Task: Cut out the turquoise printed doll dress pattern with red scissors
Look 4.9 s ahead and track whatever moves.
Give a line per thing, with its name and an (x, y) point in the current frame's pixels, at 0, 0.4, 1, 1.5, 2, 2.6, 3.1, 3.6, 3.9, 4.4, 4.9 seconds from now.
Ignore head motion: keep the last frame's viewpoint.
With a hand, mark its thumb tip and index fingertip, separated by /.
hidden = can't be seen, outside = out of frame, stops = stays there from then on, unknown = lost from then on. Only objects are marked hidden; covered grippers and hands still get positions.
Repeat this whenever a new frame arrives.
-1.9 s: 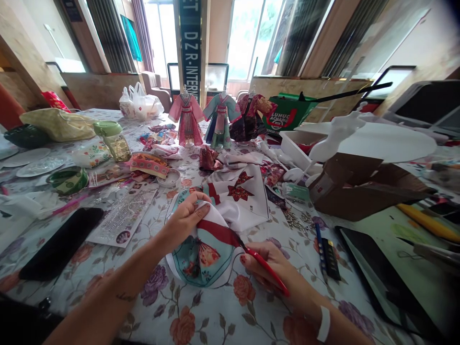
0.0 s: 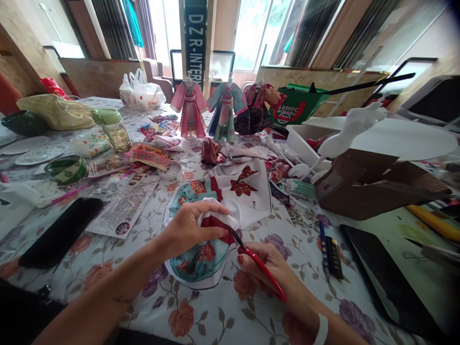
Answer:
left hand: (228, 231)/(229, 214) (229, 232)/(229, 215) (229, 232)/(229, 214) (232, 236)/(233, 217) (233, 238)/(234, 218) (232, 239)/(234, 218) (233, 238)/(235, 218) (233, 236)/(233, 216) (231, 231)/(234, 216) (232, 237)/(236, 220) (232, 240)/(237, 222)
right hand: (233, 254)/(254, 274) (232, 255)/(253, 275) (234, 252)/(256, 274) (234, 254)/(253, 273) (233, 254)/(250, 273) (233, 253)/(252, 274) (233, 253)/(253, 275) (231, 253)/(254, 274) (233, 252)/(256, 272) (233, 254)/(248, 273) (233, 255)/(244, 272)

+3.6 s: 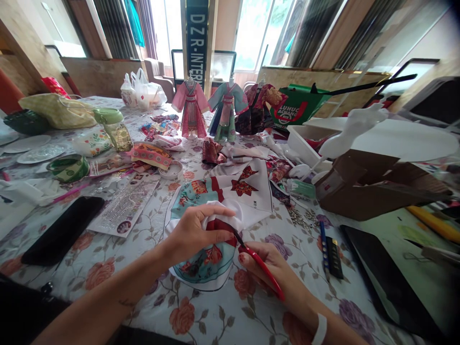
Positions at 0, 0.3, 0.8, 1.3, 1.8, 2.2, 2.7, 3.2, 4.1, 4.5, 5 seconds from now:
left hand: (234, 236)/(234, 215) (232, 230)/(235, 216) (233, 236)/(237, 220) (233, 239)/(238, 222) (233, 240)/(237, 222) (233, 240)/(237, 221) (233, 239)/(237, 221) (232, 232)/(235, 215) (225, 220)/(229, 217) (230, 228)/(228, 220) (228, 230)/(229, 218)
right hand: (232, 252)/(254, 273) (234, 251)/(256, 272) (234, 253)/(249, 272) (234, 254)/(244, 271) (232, 254)/(251, 276) (231, 258)/(255, 274) (230, 256)/(253, 274) (234, 251)/(256, 273) (236, 248)/(260, 271) (234, 250)/(257, 269) (234, 250)/(255, 270)

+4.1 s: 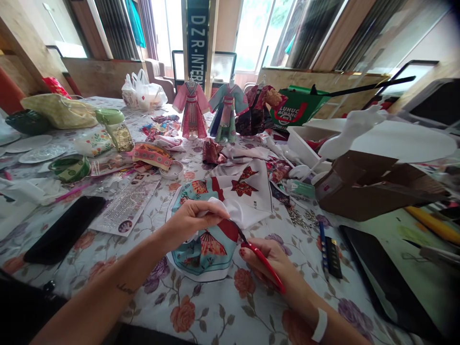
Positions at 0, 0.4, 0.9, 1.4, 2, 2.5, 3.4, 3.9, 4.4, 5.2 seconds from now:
left hand: (225, 219)/(230, 217) (230, 227)/(228, 220) (228, 229)/(230, 217) (229, 231)/(231, 220) (229, 232)/(232, 221) (231, 233)/(232, 220) (231, 233)/(232, 219) (229, 228)/(232, 219) (231, 235)/(234, 224) (231, 237)/(234, 227)
right hand: (236, 247)/(259, 270) (234, 249)/(257, 268) (235, 249)/(255, 269) (234, 253)/(255, 269) (233, 254)/(254, 271) (235, 251)/(255, 272) (235, 249)/(255, 274) (236, 249)/(256, 271) (233, 256)/(252, 273) (230, 256)/(249, 278)

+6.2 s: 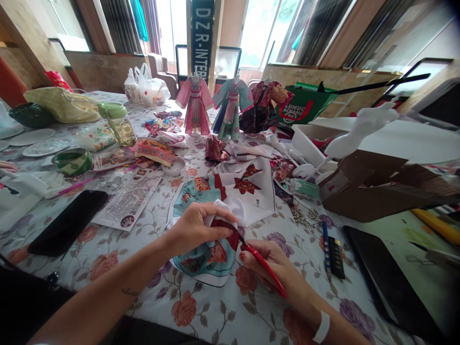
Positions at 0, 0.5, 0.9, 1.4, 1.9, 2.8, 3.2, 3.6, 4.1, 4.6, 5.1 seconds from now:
red-handled scissors: (255, 253) (255, 253) (255, 253) (256, 253) (266, 244) (258, 252) stops
left hand: (235, 233)/(236, 223) (235, 233)/(236, 223) (235, 233)/(236, 223) (231, 226)/(235, 220) (227, 211)/(229, 206) (226, 213)/(231, 213) (231, 225)/(229, 215) (231, 228)/(232, 214) (233, 232)/(236, 217) stops
right hand: (235, 250)/(254, 275) (236, 250)/(255, 276) (235, 251)/(258, 274) (235, 248)/(261, 270) (248, 240)/(266, 262) (238, 245)/(260, 265) (235, 247)/(259, 264) (234, 253)/(261, 269) (235, 253)/(258, 269) (234, 252)/(259, 269) (236, 250)/(262, 272)

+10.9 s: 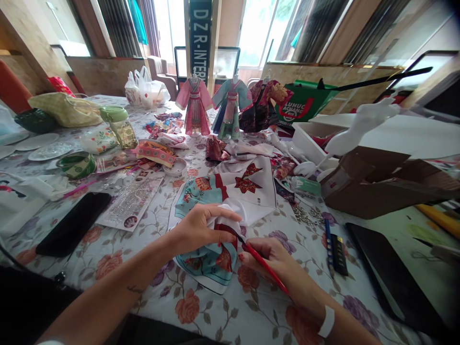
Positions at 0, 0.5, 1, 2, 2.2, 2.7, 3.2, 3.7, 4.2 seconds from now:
red-handled scissors: (255, 254) (254, 254) (255, 253) (263, 250) (268, 248) (260, 251) stops
left hand: (238, 241)/(242, 222) (238, 241)/(242, 221) (238, 238)/(241, 218) (215, 206)/(220, 204) (223, 216)/(225, 209) (229, 217)/(232, 216) (233, 222)/(231, 214) (230, 226)/(234, 211) (231, 227)/(235, 212)
right hand: (235, 256)/(252, 273) (235, 253)/(254, 275) (235, 251)/(260, 273) (243, 248)/(269, 260) (245, 247)/(271, 258) (242, 248)/(267, 262) (239, 246)/(255, 268) (243, 246)/(259, 272) (242, 251)/(254, 270)

